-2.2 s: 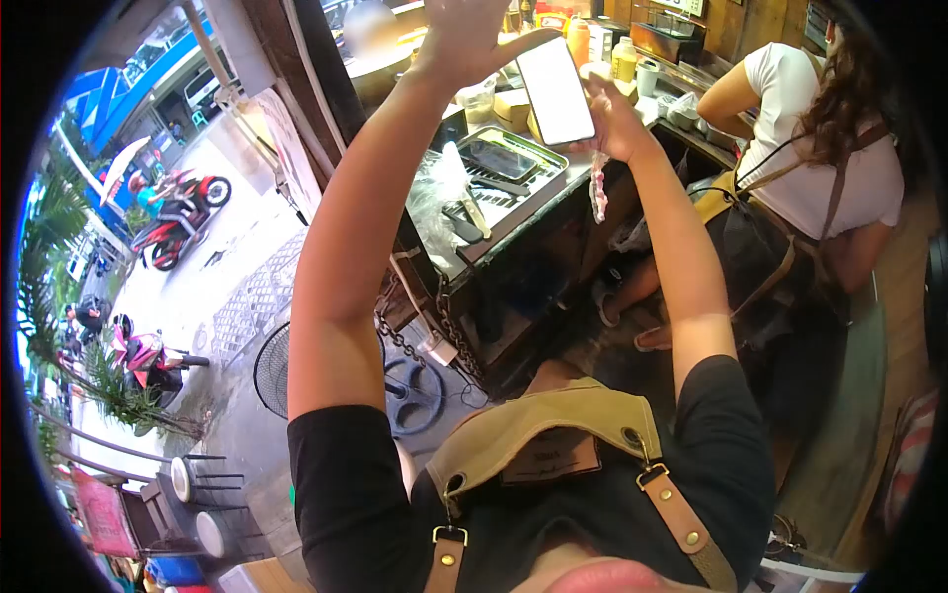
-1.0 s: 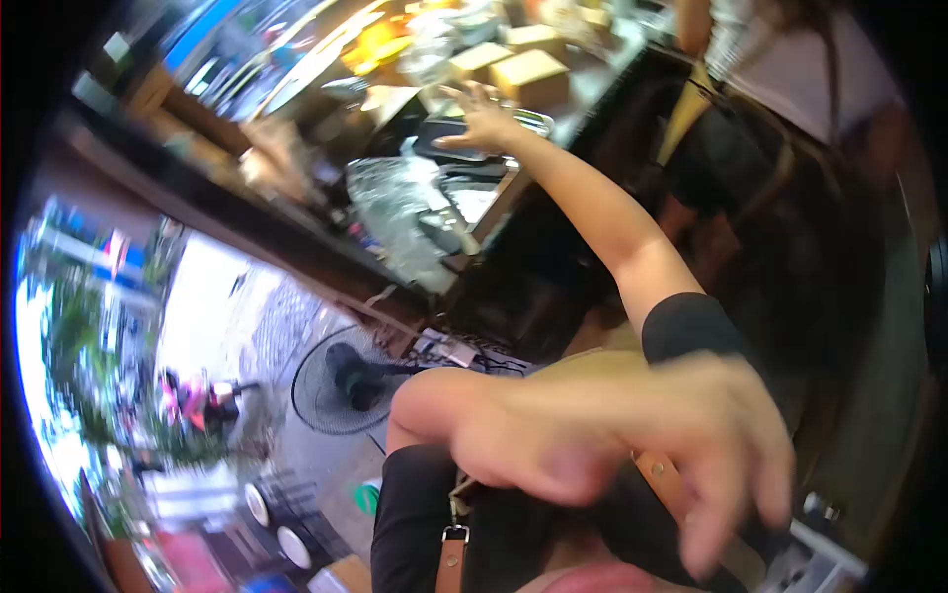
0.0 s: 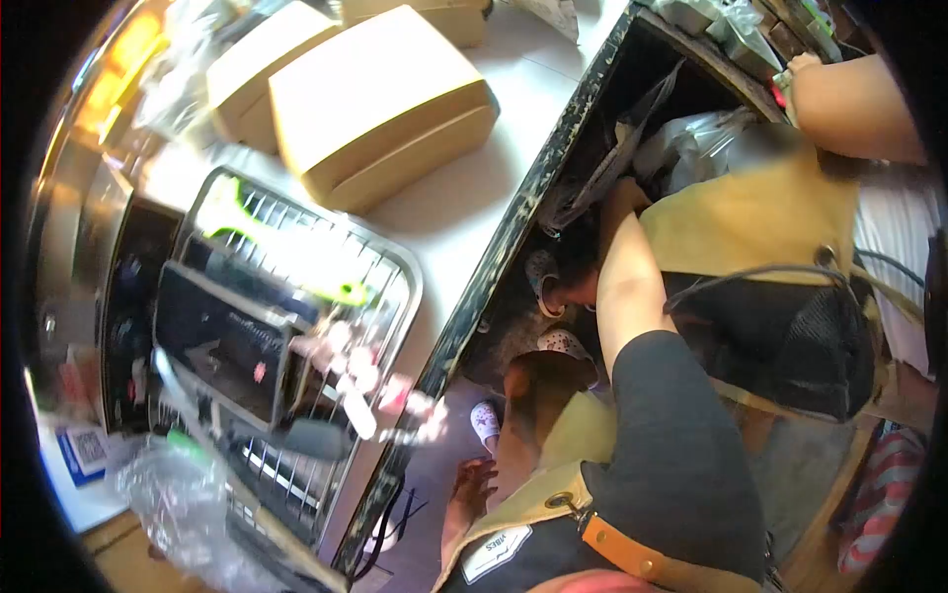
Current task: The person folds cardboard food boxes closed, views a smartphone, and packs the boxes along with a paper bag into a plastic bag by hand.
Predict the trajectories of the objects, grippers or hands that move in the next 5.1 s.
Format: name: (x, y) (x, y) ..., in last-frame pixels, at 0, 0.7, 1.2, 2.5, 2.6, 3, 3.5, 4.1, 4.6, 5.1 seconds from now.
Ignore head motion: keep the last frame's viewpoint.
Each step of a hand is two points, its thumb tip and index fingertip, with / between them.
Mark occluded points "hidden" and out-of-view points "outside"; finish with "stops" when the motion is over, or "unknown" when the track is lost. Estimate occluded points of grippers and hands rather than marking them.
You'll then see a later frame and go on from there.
translucent plastic carrier bag: (684, 148) (681, 137) (688, 134) outside outside outside outside (630, 587) (609, 532) (675, 467)
left hand: (470, 463)/(482, 457) (477, 470)/(484, 462) (501, 477)/(498, 458) outside/(607, 582) outside outside outside outside (509, 503)/(507, 485) (588, 476)/(593, 418)
right hand: (627, 180)/(630, 185) (675, 158)/(688, 164) (650, 147)/(651, 158) (734, 533)/(716, 528) (729, 542)/(722, 524) outside (763, 502)/(750, 507) (636, 486)/(640, 459) (669, 578)/(646, 572) (347, 57)/(396, 83)

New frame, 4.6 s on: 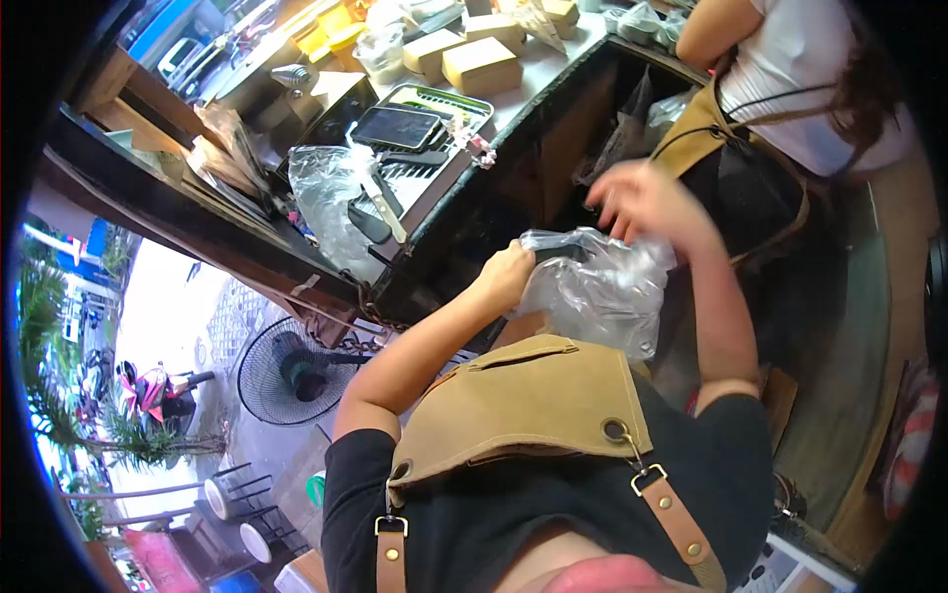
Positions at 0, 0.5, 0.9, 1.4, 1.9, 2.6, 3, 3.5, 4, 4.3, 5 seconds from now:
translucent plastic carrier bag: (595, 289) (602, 198) (599, 116) (556, 58) (520, 30) (532, 50) (522, 80) (546, 72) (538, 79) stops
kraft cardboard food box: (480, 68) (475, 72) (481, 46) outside outside (531, 26) (520, 66) (524, 47) (518, 48) (516, 46) (510, 44)
left hand: (526, 275)/(526, 260) (568, 215)/(572, 193) (551, 127)/(548, 103) (487, 14)/(482, 19) outside (485, 30)/(489, 15) (472, 77)/(479, 44) (508, 79)/(518, 52) (512, 77)/(517, 61) (505, 79)/(504, 52) (512, 82)/(510, 67)
right hand: (602, 198)/(592, 208) (471, 54)/(488, 73) (483, 26)/(482, 49) outside outside (543, 16)/(555, 38) (526, 50)/(547, 75) (530, 59)/(541, 40) (547, 84)/(522, 57) (540, 76)/(523, 46) (530, 60)/(514, 41)

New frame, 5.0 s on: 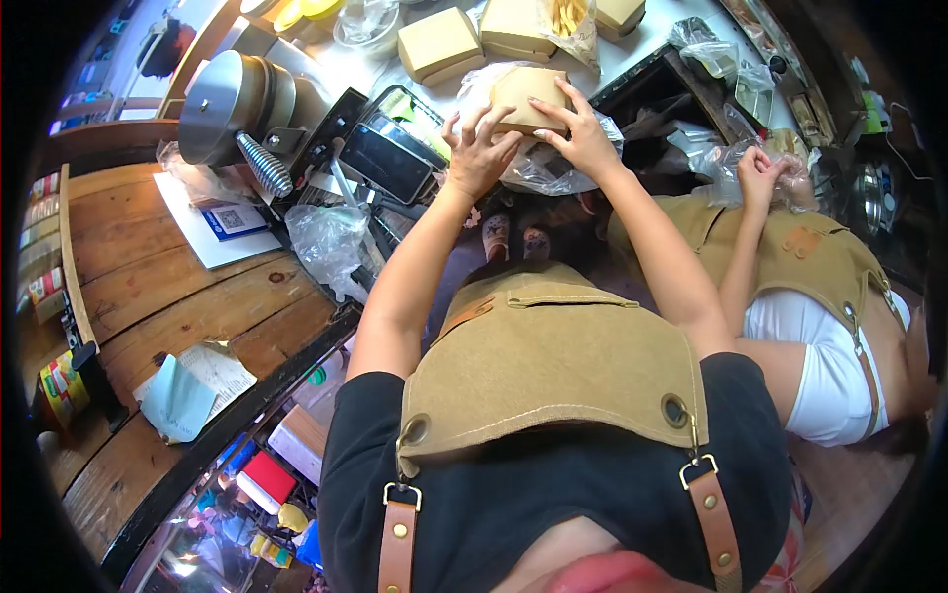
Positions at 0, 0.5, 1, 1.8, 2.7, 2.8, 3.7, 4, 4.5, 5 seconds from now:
translucent plastic carrier bag: (548, 163) (547, 163) (558, 163) (547, 162) (538, 154) (527, 152) (518, 149) (530, 142) (534, 141) (535, 95)
kraft cardboard food box: (527, 101) (529, 99) (530, 94) (532, 90) (530, 79) (524, 73) (514, 82) (498, 99) (494, 112) (495, 101)
left hand: (516, 146)/(518, 135) (515, 145)/(513, 143) (523, 155)/(532, 145) (519, 138)/(525, 130) (506, 123)/(517, 107) (505, 120)/(523, 101) (457, 41)/(443, 32) (477, 8)/(475, 5) (525, 50)/(533, 41) (505, 5)/(504, 1)
right hand: (543, 130)/(533, 101) (548, 125)/(537, 97) (553, 120)/(541, 95) (559, 129)/(533, 97) (546, 126)/(531, 100) (543, 125)/(527, 99) (522, 115)/(540, 80) (520, 121)/(530, 89) (514, 88)/(521, 71) (506, 86)/(500, 69)

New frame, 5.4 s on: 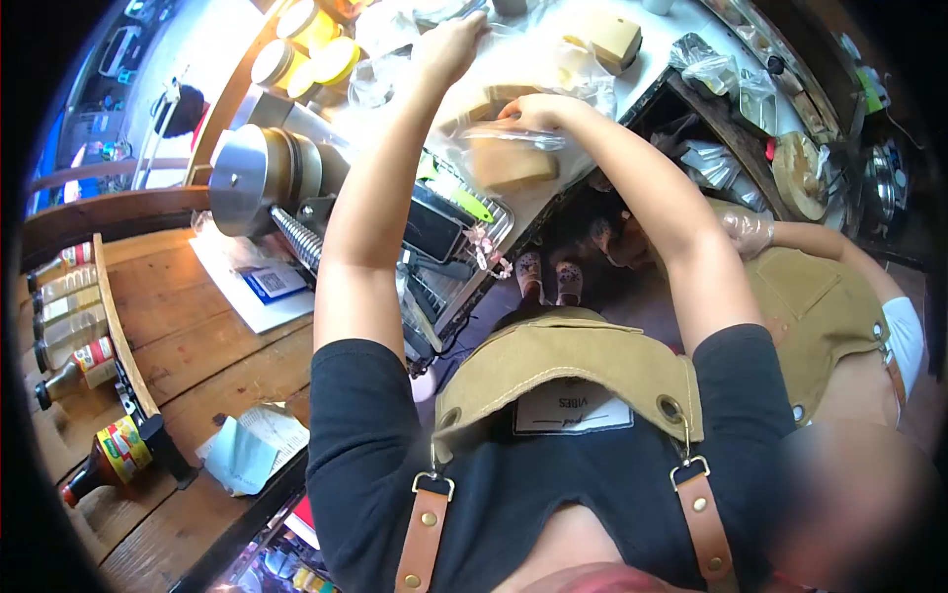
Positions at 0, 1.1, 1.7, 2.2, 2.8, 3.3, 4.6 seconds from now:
translucent plastic carrier bag: (521, 130) (565, 138) (581, 121) (598, 110) (586, 119) (573, 146) (554, 145)
kraft cardboard food box: (609, 39) (609, 39) (611, 38) (614, 44) (624, 0) (515, 69) (593, 118)
left hand: (485, 33)/(478, 31) (540, 148)/(546, 137) (598, 154)/(590, 144) (621, 152)/(618, 135) outside (458, 45)/(497, 50) (585, 99)/(562, 91)
right hand: (500, 133)/(503, 126) (601, 138)/(585, 124) (611, 18)/(615, 21) (621, 39)/(619, 48) outside/(623, 8) (569, 121)/(569, 125) (596, 104)/(573, 76)

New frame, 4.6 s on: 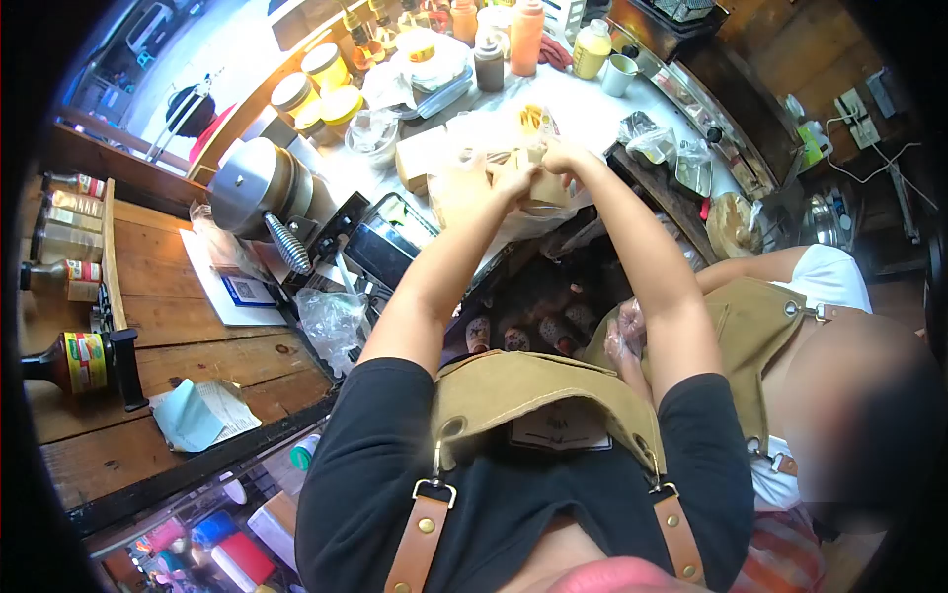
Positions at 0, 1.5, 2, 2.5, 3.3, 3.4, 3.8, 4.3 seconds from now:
translucent plastic carrier bag: (507, 200) (509, 181) (521, 177) (511, 186) (531, 193) (531, 195) (526, 198) (524, 205)
kraft cardboard food box: (542, 181) (532, 178) (530, 177) (522, 173) (525, 185) stops
paper bag of french fries: (533, 123) (568, 99) (553, 110) (571, 121) stops
left hand: (537, 165)/(520, 159) (543, 205)/(554, 182) (532, 183)/(518, 149) (522, 190)/(519, 148) (526, 199)/(537, 160) stops
right hand: (544, 166)/(529, 144) (581, 85)/(579, 82) (553, 75)/(553, 66) (550, 173)/(534, 165) (555, 242)/(561, 240) (558, 243)/(558, 239) (555, 246)/(542, 219) (549, 232)/(547, 220)

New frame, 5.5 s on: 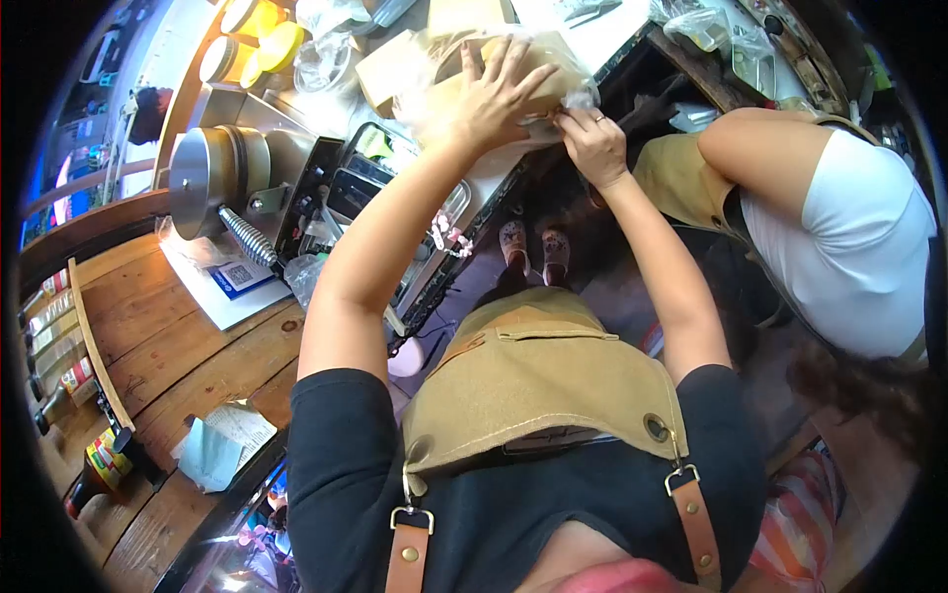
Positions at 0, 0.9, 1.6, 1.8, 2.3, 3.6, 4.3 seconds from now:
translucent plastic carrier bag: (518, 92) (501, 121) (515, 97) (501, 112) (489, 96) (513, 102) (502, 98)
kraft cardboard food box: (441, 110) (436, 114) (434, 114) (426, 128) (426, 116) (440, 112) (435, 116)
left hand: (527, 128)/(551, 68) (489, 104)/(481, 95) (495, 92)/(474, 82) (493, 81)/(457, 66) (509, 88)/(486, 84) (509, 91)/(499, 83) (503, 85)/(496, 91)
right hand: (567, 128)/(561, 118) (511, 114)/(516, 71) (522, 114)/(514, 76) (518, 109)/(502, 76) (526, 123)/(504, 79) (540, 96)/(533, 55) (531, 106)/(510, 79)

